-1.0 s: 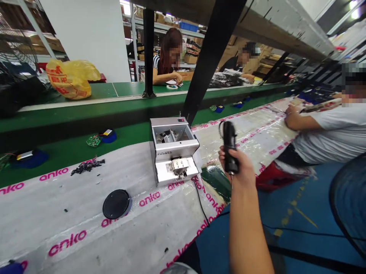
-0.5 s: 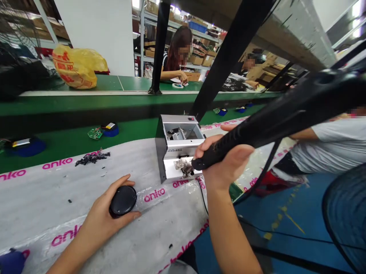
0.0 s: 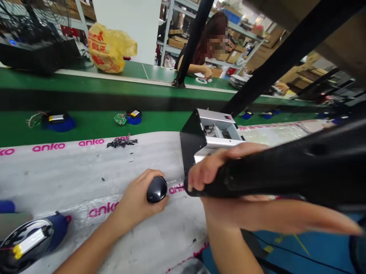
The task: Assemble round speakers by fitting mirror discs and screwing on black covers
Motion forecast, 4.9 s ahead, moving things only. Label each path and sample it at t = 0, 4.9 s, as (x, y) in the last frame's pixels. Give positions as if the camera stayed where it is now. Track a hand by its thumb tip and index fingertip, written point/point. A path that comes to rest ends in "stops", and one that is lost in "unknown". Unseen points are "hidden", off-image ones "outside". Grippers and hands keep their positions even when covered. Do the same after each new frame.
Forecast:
black electric screwdriver: (274, 169) (236, 169)

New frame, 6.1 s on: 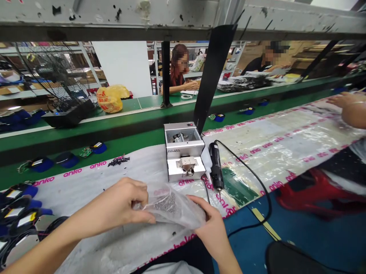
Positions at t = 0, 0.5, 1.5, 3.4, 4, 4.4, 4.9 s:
clear plastic bag of screws: (170, 209) (301, 175) (263, 128) (253, 115) (247, 117) (244, 116) (247, 117)
left hand: (157, 218)/(135, 218) (327, 176)/(262, 163) (230, 131)/(221, 130) (209, 125)/(217, 134) (216, 128)/(219, 135) (212, 126)/(214, 132) (205, 130)/(219, 129)
right hand: (185, 214)/(185, 197) (249, 208)/(210, 163) (258, 122)/(283, 117) (243, 109)/(263, 101) (237, 108)/(252, 101) (233, 108)/(250, 101) (232, 110)/(249, 101)

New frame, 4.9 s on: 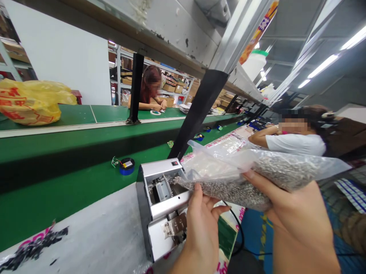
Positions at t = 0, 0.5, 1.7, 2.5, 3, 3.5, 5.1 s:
left hand: (198, 180)/(211, 177) (218, 181)/(211, 178) (201, 178)/(213, 175) (210, 178)/(211, 176) (203, 179)/(206, 174) (207, 178)/(208, 175) (210, 180)/(210, 180)
right hand: (239, 170)/(252, 161) (239, 168)/(249, 162) (239, 168)/(249, 159) (238, 175)/(249, 162) stops

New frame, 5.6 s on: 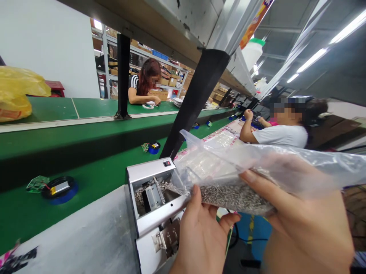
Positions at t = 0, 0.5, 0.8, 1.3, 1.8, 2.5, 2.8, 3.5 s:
clear plastic bag of screws: (250, 180) (254, 182) (253, 186) (265, 188) (269, 187) (264, 189) (257, 185) (251, 187)
left hand: (194, 181)/(206, 174) (194, 183)/(211, 175) (193, 182)/(204, 172) (197, 186)/(202, 176) (191, 184)/(200, 174) (194, 184)/(198, 176) (193, 186)/(201, 178) (191, 189)/(195, 179)

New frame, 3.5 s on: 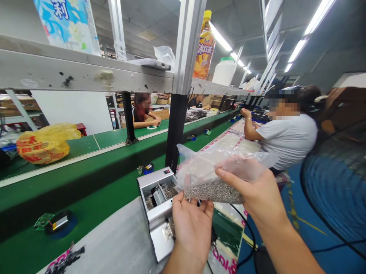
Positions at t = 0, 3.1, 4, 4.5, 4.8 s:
open round speaker with battery and wired circuit board: (148, 169) (148, 169) outside outside outside
left hand: (183, 186)/(187, 179) outside outside outside outside

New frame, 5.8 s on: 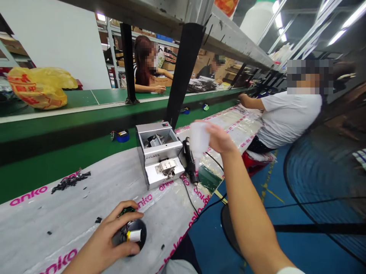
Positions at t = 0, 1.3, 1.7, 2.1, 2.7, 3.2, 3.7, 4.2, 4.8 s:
open round speaker with battery and wired circuit board: (132, 235) (131, 226) (131, 225) (132, 225) (132, 223) (127, 228) (125, 231) (117, 236) (126, 227)
white plastic glue bottle: (198, 142) (169, 186) (169, 186) (170, 183) (162, 155) (157, 135) (154, 136) (161, 134) (161, 134)
left hand: (138, 247)/(143, 220) (140, 244)/(137, 209) (139, 243)/(139, 208) (138, 241)/(139, 208) (118, 237)/(132, 199) (113, 206)/(118, 196) (113, 203)/(113, 204) (113, 220)/(112, 215) (77, 193)/(81, 180)
right hand: (209, 123)/(194, 128) (172, 190)/(174, 166) (170, 187)/(173, 165) (172, 184)/(173, 165) unknown

